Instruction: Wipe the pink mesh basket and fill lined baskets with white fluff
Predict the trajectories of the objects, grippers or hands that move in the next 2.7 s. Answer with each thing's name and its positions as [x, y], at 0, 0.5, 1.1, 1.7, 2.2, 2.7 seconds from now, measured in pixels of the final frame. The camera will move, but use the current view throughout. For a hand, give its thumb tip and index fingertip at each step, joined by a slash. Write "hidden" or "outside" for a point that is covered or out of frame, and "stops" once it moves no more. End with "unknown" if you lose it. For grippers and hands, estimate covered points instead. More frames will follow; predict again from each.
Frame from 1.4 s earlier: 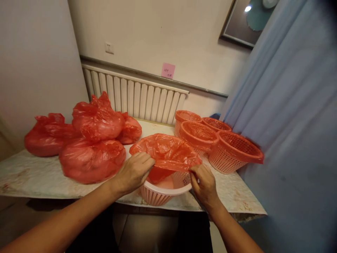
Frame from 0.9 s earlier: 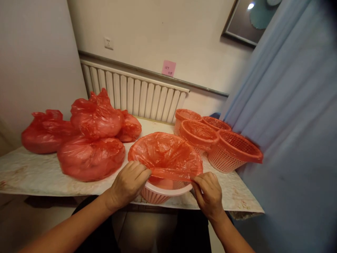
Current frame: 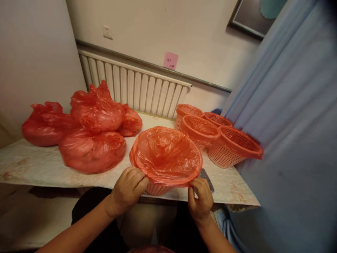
pink mesh basket: [164, 167] [163, 166] [163, 166] [166, 164] [167, 164] [171, 166]
red plastic liner bag: [166, 157] [164, 157] [164, 159] [167, 159] [168, 159] [174, 163]
left hand: [144, 182]/[149, 182] [144, 181]/[148, 182] [134, 174]/[134, 170] unknown
right hand: [192, 186]/[189, 184] [187, 184]/[182, 183] [200, 184]/[194, 182] [182, 181]/[178, 177] [182, 181]/[178, 177] [183, 194]/[181, 189]

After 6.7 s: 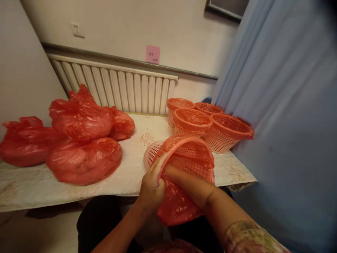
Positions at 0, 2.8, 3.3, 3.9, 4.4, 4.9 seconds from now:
pink mesh basket: [178, 172] [173, 171] [154, 147] [152, 146] [153, 146] [153, 150]
red plastic liner bag: [185, 177] [173, 172] [155, 143] [152, 137] [153, 137] [153, 143]
left hand: [158, 180]/[167, 153] [143, 167]/[147, 143] [132, 136]/[132, 124] [143, 141]/[144, 137] [157, 154]/[152, 156] [130, 153]/[134, 153]

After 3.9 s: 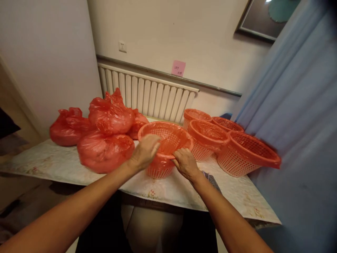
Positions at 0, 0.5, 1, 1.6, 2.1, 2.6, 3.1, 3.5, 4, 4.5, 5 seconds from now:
pink mesh basket: [164, 150] [165, 150] [165, 154] [166, 154] [169, 153] [169, 154] [168, 156] [167, 158] [167, 156] [169, 155] [169, 154]
red plastic liner bag: [166, 142] [166, 142] [166, 147] [168, 147] [170, 146] [171, 147] stops
gray cleaning cloth: [212, 184] [212, 184] [212, 184] [212, 184] [212, 184] [212, 184] [212, 184] [212, 184] [212, 184] [212, 184] [202, 184]
left hand: [157, 143]/[159, 140] [167, 159]/[163, 160] [144, 152]/[148, 153] [156, 160]/[155, 164] [164, 166]/[165, 166] [161, 166]/[166, 161] unknown
right hand: [171, 157]/[175, 159] [169, 159]/[173, 161] [175, 164]/[178, 164] [172, 166]/[176, 167] [166, 166]/[170, 167] [170, 167]/[175, 168] [176, 170]/[182, 170] [170, 172]/[176, 171] [167, 172]/[171, 172] [185, 173]/[189, 160] [205, 185]/[208, 175]

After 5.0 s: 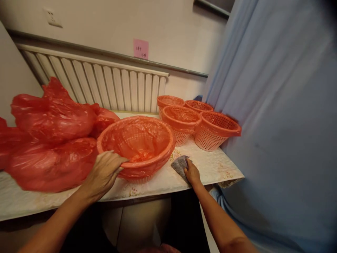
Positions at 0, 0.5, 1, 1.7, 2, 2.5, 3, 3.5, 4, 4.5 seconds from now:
pink mesh basket: [137, 150] [134, 150] [136, 151] [149, 139] [193, 138] [216, 157] [212, 153] stops
red plastic liner bag: [137, 144] [134, 145] [137, 143] [152, 135] [200, 134] [222, 149] [216, 145] [217, 148] stops
gray cleaning cloth: [182, 168] [168, 172] [163, 173] stops
left hand: [122, 166]/[127, 163] [120, 168]/[125, 165] [124, 169]/[129, 164] [114, 194]/[115, 185] [114, 195]/[115, 185] [115, 195]/[114, 185] [114, 194]/[113, 184] [114, 195]/[113, 185] [123, 175]/[114, 159] [121, 169]/[113, 150]
right hand: [185, 168]/[186, 158] [174, 157]/[176, 149] [145, 169]/[145, 163] [171, 157]/[171, 165] [214, 164]/[213, 169] [229, 167]/[230, 173] [221, 160]/[222, 166] [214, 166]/[216, 157] [161, 167]/[162, 151] [151, 162]/[154, 144]

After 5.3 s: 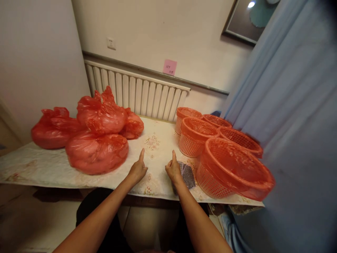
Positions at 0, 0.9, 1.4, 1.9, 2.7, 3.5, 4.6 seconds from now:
pink mesh basket: [230, 169] [230, 169] [230, 169] [230, 169] [229, 170] [156, 154] [154, 155]
red plastic liner bag: [236, 165] [236, 165] [236, 165] [236, 165] [237, 163] [158, 146] [154, 151]
left hand: [145, 167]/[142, 149] [146, 168]/[143, 150] [147, 169]/[145, 150] [147, 169]/[145, 151] [155, 192]/[157, 186] [130, 167]/[133, 172] [128, 165]/[127, 167]
right hand: [169, 167]/[174, 150] [169, 167]/[173, 151] [170, 167]/[174, 151] [171, 167]/[174, 152] [239, 178]/[239, 181] [166, 162]/[165, 167] [183, 158]/[181, 157]

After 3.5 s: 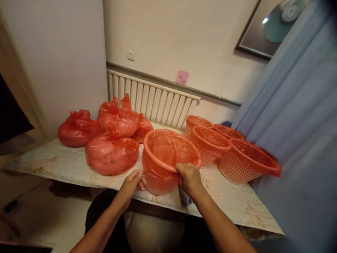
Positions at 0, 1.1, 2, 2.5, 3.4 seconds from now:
red plastic liner bag: [171, 153] [167, 157] [166, 153] [165, 153] [154, 150]
left hand: [144, 171]/[146, 176] [142, 169]/[142, 170] [146, 156]/[145, 163] [141, 149]/[135, 144] [133, 139]/[129, 137]
right hand: [179, 169]/[177, 175] [196, 167]/[192, 166] [191, 157]/[193, 159] [196, 155]/[197, 155] [175, 139]/[176, 138]

